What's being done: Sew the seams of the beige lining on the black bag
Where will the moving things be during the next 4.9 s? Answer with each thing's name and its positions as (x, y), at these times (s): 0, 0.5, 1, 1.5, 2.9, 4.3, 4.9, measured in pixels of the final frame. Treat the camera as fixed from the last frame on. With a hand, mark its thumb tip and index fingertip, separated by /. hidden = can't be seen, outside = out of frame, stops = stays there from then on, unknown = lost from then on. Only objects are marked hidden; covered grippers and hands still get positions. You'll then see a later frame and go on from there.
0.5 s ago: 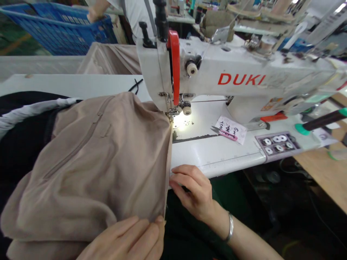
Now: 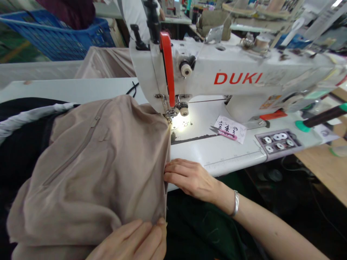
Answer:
black bag with beige lining: (92, 165) (94, 162) (93, 161) (94, 162) (97, 151) (101, 150) (101, 144)
right hand: (172, 182)/(163, 181) (176, 180)/(167, 179) (172, 185)/(164, 184) (168, 184)/(162, 182) (172, 187)/(174, 187) (176, 186)/(178, 189) (178, 180)/(175, 180)

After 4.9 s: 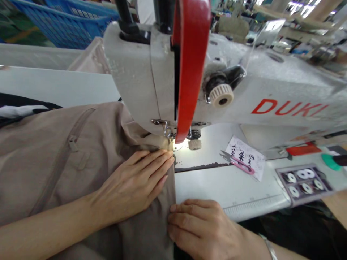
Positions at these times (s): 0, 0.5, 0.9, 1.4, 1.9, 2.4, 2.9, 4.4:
black bag with beige lining: (65, 179) (70, 169) (70, 157) (76, 143) (75, 143) (77, 157) (72, 154) (78, 135)
left hand: (166, 176)/(176, 161) (165, 166)/(174, 154) (165, 160)/(173, 154) (161, 152)/(168, 149) (158, 157)/(166, 150) (151, 196)/(161, 193) (168, 184)/(176, 169) (165, 160)/(175, 154)
right hand: (175, 242)/(170, 234) (177, 222)/(169, 215) (177, 203)/(170, 204) (173, 185)/(170, 187) (167, 212)/(165, 206) (169, 244)/(160, 220) (170, 248)/(161, 224) (172, 214)/(162, 197)

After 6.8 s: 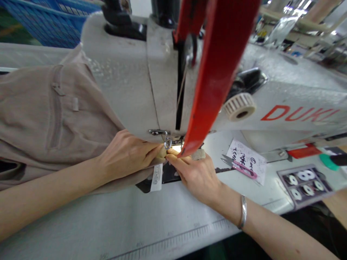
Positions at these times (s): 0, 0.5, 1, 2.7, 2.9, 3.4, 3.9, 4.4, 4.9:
black bag with beige lining: (62, 119) (57, 117) (45, 121) hidden hidden hidden hidden hidden hidden
pink thread snips: (241, 168) (241, 168) (241, 168) outside outside outside outside outside outside

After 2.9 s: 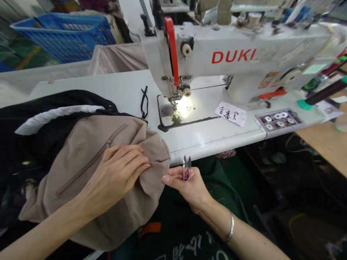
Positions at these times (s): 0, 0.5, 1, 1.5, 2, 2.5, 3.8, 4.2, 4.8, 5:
black bag with beige lining: (89, 162) (91, 166) (92, 167) (88, 166) (88, 167) (87, 168) (85, 168) stops
pink thread snips: (186, 169) (187, 176) (181, 162) (175, 165) (170, 169) (169, 170) (172, 172) (214, 127) (186, 178) (183, 178)
left hand: (147, 164)/(148, 162) (144, 169)/(143, 166) (154, 185)/(156, 175) (157, 182)/(160, 173) (156, 182)/(160, 175) (155, 181)/(159, 175) (160, 182)/(163, 181) unknown
right hand: (160, 181)/(166, 177) (164, 185)/(167, 178) (166, 165)/(161, 158) (173, 170)/(166, 153) (173, 172)/(165, 159) (171, 173)/(164, 160) (158, 181)/(157, 167) (201, 139)/(204, 122) (180, 185)/(179, 171) (177, 186)/(177, 173)

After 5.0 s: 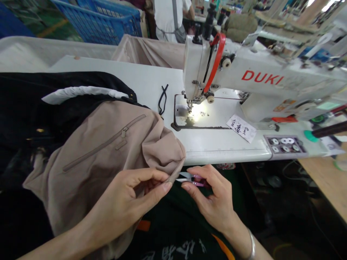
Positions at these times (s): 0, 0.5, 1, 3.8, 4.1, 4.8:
black bag with beige lining: (103, 150) (102, 150) (102, 150) (106, 149) (106, 146) (107, 140)
pink thread snips: (191, 180) (182, 179) (182, 179) (188, 182) (188, 182) (224, 123)
left hand: (170, 187)/(170, 187) (170, 188)/(171, 187) (169, 185)/(173, 186) (160, 200)/(173, 191) unknown
right hand: (185, 187)/(188, 174) (178, 187)/(179, 176) (178, 185)/(180, 179) (184, 188)/(185, 182) (184, 187)/(185, 184) (204, 120)/(214, 121)

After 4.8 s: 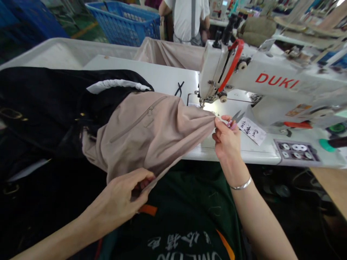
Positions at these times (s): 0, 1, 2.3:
pink thread snips: (234, 121) (194, 167) (185, 170)
left hand: (152, 187)/(153, 182) (160, 189)/(164, 181) (175, 170)/(180, 164)
right hand: (216, 117)/(224, 119) (170, 180)/(172, 168) (186, 176)/(185, 157)

